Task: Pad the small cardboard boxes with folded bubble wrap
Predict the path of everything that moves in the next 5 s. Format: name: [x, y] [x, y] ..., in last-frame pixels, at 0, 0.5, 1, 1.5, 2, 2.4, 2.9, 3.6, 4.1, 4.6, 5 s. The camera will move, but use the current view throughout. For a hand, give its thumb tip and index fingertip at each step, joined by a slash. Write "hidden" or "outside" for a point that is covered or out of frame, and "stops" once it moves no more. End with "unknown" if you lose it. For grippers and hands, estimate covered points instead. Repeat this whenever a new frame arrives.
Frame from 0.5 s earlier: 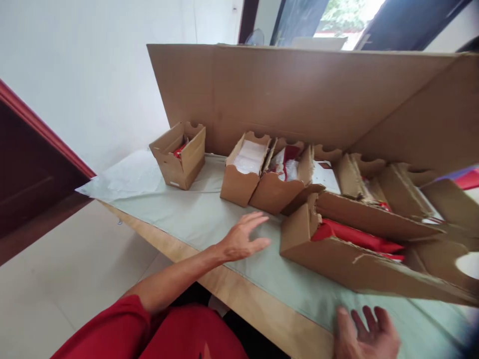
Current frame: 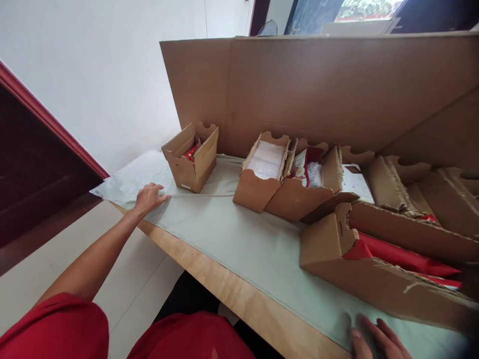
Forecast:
clear bubble wrap sheet: [142, 179] [157, 210] [258, 287] [255, 288] [262, 297] [266, 292] [261, 291] [257, 277] [258, 257] [254, 259] [252, 265]
left hand: [166, 194]/[164, 191] [192, 219]/[186, 226] [276, 309]/[279, 296] [209, 303]/[236, 288] [219, 289]/[232, 284] [236, 268]/[230, 269] [231, 262]/[222, 257] [254, 335]/[267, 300] [247, 274]/[251, 253] [246, 295]/[256, 290] [244, 270]/[246, 255]

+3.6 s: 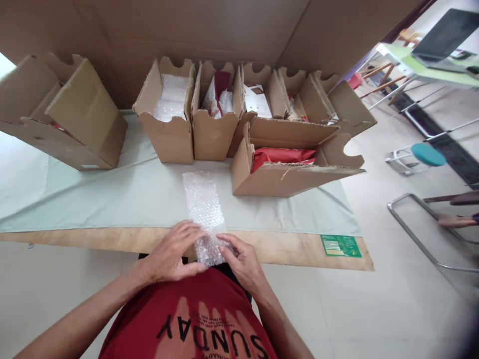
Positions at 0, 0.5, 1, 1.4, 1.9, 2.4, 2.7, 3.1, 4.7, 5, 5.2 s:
small cardboard box with red snack packets: [288, 160] [288, 160] [288, 160] [288, 160] [288, 160] [288, 160] [288, 160] [288, 160] [267, 196] [208, 203] [103, 202]
clear bubble wrap sheet: [205, 216] [203, 200] [200, 204] [200, 209] [193, 226] [249, 227] [336, 127] [257, 168] [90, 226] stops
left hand: [204, 259]/[209, 230] [192, 219]/[190, 201] [194, 235]/[201, 227] [188, 218]/[188, 204] [187, 227]/[178, 206] [235, 232]/[240, 192] [268, 179]/[285, 164] [262, 185]/[278, 183] unknown
right hand: [220, 246]/[215, 235] [211, 228]/[222, 204] [215, 231]/[205, 227] [211, 228]/[206, 219] [202, 232]/[196, 227] [263, 228]/[259, 227] [343, 136]/[359, 135] [267, 165]/[269, 168] [297, 220]/[310, 196] [253, 211]/[256, 188] [167, 172]/[165, 149]

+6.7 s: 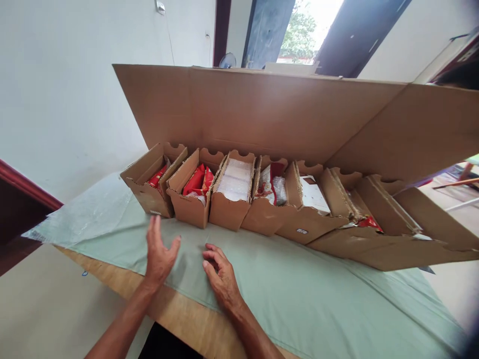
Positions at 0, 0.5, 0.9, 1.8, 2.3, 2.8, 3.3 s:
small cardboard box with red and white snack packets: [153, 179] [157, 180] [123, 219] [161, 280] [318, 280] stops
left hand: [177, 232]/[158, 212] [134, 175]/[133, 175] [57, 235]/[73, 223] [76, 316]/[97, 269] [219, 257]/[211, 236] [203, 230]/[182, 212] [227, 204]/[227, 184]

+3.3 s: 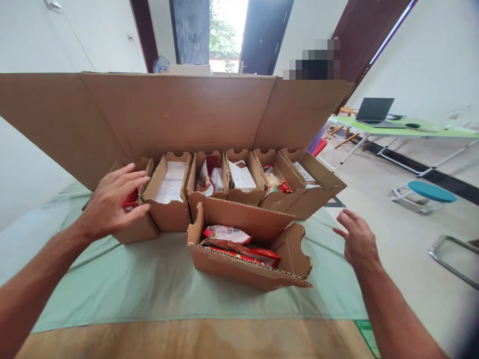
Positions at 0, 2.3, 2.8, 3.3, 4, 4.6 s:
small cardboard box with red and white snack packets: [247, 244] [247, 244] [247, 244] [248, 259] [318, 237] [318, 237]
clear bubble wrap sheet: hidden outside [103, 309] [115, 310] [128, 294] [113, 298]
left hand: [151, 206]/[150, 186] [51, 278]/[52, 283] [164, 288]/[166, 267] [209, 294]/[206, 265] [147, 309]/[156, 289] [103, 348]/[107, 312]

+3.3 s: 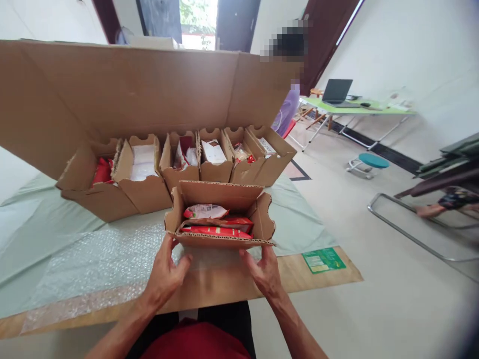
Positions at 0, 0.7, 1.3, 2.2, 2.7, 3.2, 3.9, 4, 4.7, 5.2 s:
small cardboard box with red and white snack packets: [220, 217] [276, 195] stops
clear bubble wrap sheet: [105, 267] [115, 255] [104, 261] [172, 251] [166, 251] [198, 272] [201, 251] [196, 242] [196, 239] [197, 243]
left hand: [189, 248]/[185, 227] [136, 268]/[142, 253] [100, 304]/[99, 278] [120, 256]/[116, 263] [119, 260]/[109, 267] [162, 220]/[164, 223] [191, 307]/[197, 270] [193, 290]/[193, 254] [191, 274]/[194, 258] [185, 265]/[186, 258]
right hand: [243, 245]/[248, 229] [266, 259]/[267, 247] [171, 264]/[162, 269] [224, 246]/[226, 238] [217, 236]/[219, 234] [232, 306]/[240, 271] [224, 290]/[212, 279] [221, 266]/[212, 252] [214, 276]/[202, 270] [208, 266]/[209, 247]

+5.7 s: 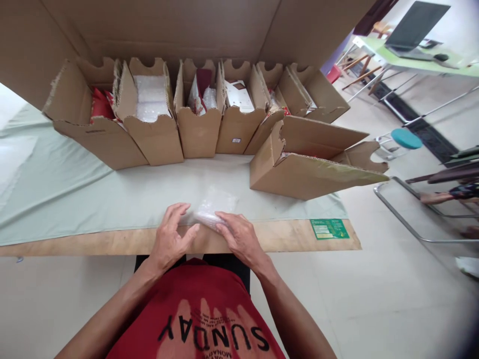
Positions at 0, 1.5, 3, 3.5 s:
clear bubble wrap sheet: [210, 210] [227, 221] [330, 158] [326, 158]
left hand: [196, 223]/[191, 206] [230, 222]/[225, 214] [290, 173]/[306, 156] [295, 181]/[275, 141]
right hand: [218, 223]/[212, 214] [229, 232]/[231, 211] [357, 156]/[346, 153] [351, 179]/[346, 169]

